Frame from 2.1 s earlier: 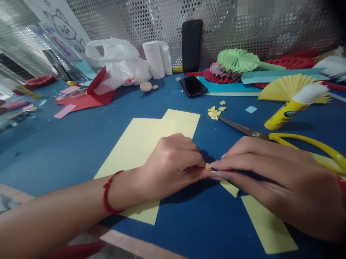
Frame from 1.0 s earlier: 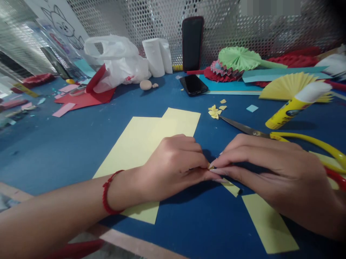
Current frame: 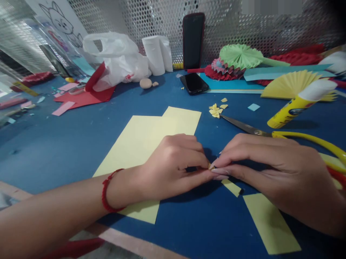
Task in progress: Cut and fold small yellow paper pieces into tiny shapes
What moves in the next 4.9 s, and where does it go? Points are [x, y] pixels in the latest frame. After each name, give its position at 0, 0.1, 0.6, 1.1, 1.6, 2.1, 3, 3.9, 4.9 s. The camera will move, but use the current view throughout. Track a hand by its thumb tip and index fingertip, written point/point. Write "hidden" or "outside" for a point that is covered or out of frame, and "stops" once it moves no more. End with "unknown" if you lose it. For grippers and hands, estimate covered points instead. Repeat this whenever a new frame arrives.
tiny folded yellow paper piece: [211, 167] [211, 166] [210, 166] [214, 174] [216, 172] [220, 172] [228, 171] [225, 162] [223, 184]
left hand: [227, 174]/[207, 178] [229, 175]/[206, 178] [227, 173]/[211, 179] [231, 184]/[214, 193] [229, 186]/[216, 195] [233, 199]/[218, 193] [240, 158]/[228, 182] [245, 151]/[232, 179] [238, 205]/[224, 195]
right hand: [215, 161]/[218, 172] [213, 160]/[214, 171] [220, 157]/[217, 172] [219, 153]/[224, 168] [216, 163]/[227, 178] [213, 176]/[230, 201] [226, 163]/[223, 184] [222, 154]/[234, 180] [224, 181]/[237, 206]

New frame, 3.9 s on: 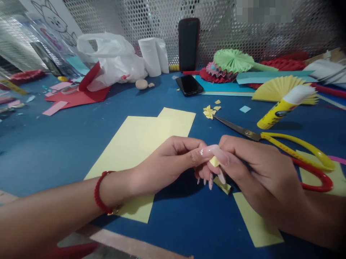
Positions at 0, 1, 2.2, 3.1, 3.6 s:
tiny folded yellow paper piece: [215, 161] [212, 181] [266, 228] [223, 191] [250, 141]
narrow yellow paper strip: [223, 185] hidden hidden [225, 198] [256, 146]
left hand: [231, 150]/[221, 177] [226, 201]/[213, 191] [250, 19]/[224, 39] [212, 188]/[213, 187] [228, 202]/[231, 198]
right hand: [211, 153]/[223, 177] [212, 178]/[226, 202] unknown

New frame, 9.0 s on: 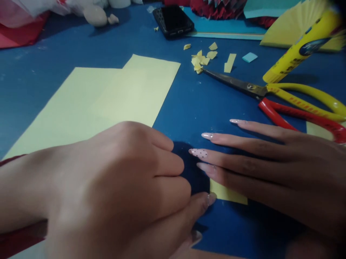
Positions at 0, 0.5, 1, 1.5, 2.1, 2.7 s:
small yellow paper rectangle: [228, 191] [228, 187] [225, 188] [229, 193] [228, 192] [229, 199]
left hand: [191, 186]/[192, 212] [199, 227]/[203, 198] [198, 227]/[206, 196] [199, 232]/[214, 201] [204, 240]/[213, 205] [198, 230]/[211, 211]

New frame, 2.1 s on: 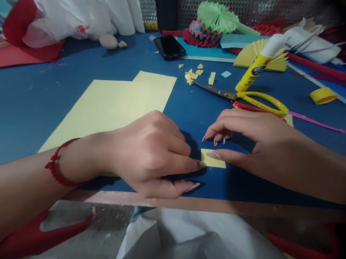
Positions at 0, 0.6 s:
right hand: [208, 147]/[208, 143] [215, 143]/[217, 153]

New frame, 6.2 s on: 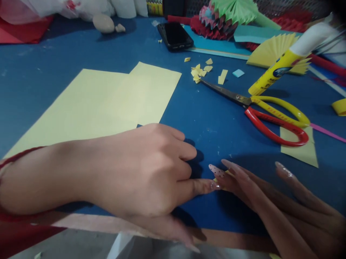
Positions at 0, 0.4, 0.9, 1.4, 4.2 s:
small yellow paper rectangle: [217, 181] [226, 183] [227, 188] [225, 186] hidden
left hand: [194, 245]/[204, 186] [192, 237]/[214, 185] [189, 239]/[205, 188] [224, 223]/[212, 183] unknown
right hand: [248, 246]/[229, 186] outside/[231, 176] [240, 198]/[217, 171] [209, 173]/[214, 159] unknown

